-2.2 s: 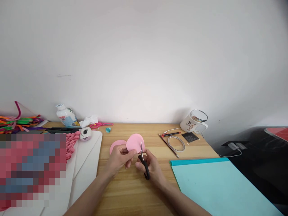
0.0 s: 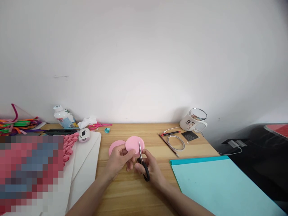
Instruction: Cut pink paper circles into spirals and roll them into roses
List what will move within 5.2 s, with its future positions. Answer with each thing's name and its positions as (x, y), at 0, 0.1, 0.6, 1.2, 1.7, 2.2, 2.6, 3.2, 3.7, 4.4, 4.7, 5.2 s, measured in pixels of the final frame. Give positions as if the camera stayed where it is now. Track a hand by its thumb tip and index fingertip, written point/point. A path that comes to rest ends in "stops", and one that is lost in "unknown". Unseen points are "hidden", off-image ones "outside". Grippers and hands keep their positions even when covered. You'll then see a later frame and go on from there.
left hand: (137, 150)/(134, 156) (138, 150)/(133, 157) (139, 154)/(134, 160) (138, 154)/(133, 158) (138, 151)/(136, 157) (140, 154)/(136, 161) (140, 153)/(135, 160) (138, 151)/(134, 157) (139, 153)/(134, 159) (138, 151)/(133, 157) (138, 152)/(133, 157) (136, 149)/(133, 155)

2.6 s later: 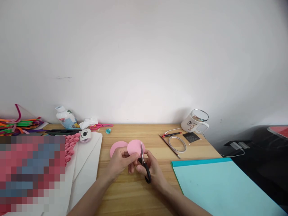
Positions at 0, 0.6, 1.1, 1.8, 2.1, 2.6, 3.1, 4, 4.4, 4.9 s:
left hand: (141, 154)/(137, 161) (139, 151)/(135, 158) (140, 153)/(136, 160) (140, 152)/(135, 158) (140, 152)/(134, 158) (138, 150)/(135, 156) (139, 153)/(135, 159) (138, 151)/(133, 157) (136, 149)/(132, 155) (138, 151)/(133, 157)

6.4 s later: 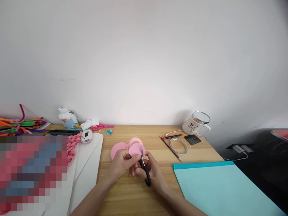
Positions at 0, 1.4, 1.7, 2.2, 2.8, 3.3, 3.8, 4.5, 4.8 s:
left hand: (142, 156)/(136, 166) (139, 151)/(135, 161) (142, 154)/(136, 166) (141, 153)/(136, 162) (138, 151)/(134, 160) (142, 155)/(137, 166) (141, 154)/(135, 166) (139, 151)/(134, 162) (140, 153)/(136, 166)

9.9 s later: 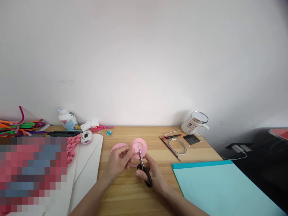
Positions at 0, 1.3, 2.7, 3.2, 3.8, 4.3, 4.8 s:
black-handled scissors: (142, 167) (143, 166) (143, 163) (147, 207) (142, 168) (152, 157) (152, 158)
pink paper circle: (138, 148) (137, 151) (144, 153) stops
pink paper circle: (118, 146) (118, 146) (118, 146) (122, 153) (124, 145) (141, 151) (140, 149)
left hand: (136, 149)/(132, 160) (139, 152)/(135, 165) (129, 155)/(126, 159) (126, 151)/(120, 156) (113, 140)/(112, 143) (136, 149)/(132, 148) (142, 161)/(138, 173)
right hand: (135, 172)/(139, 163) (136, 169)/(138, 161) (138, 165)/(137, 165) outside (139, 176)/(136, 173) (142, 157)/(144, 155) (142, 158)/(146, 159)

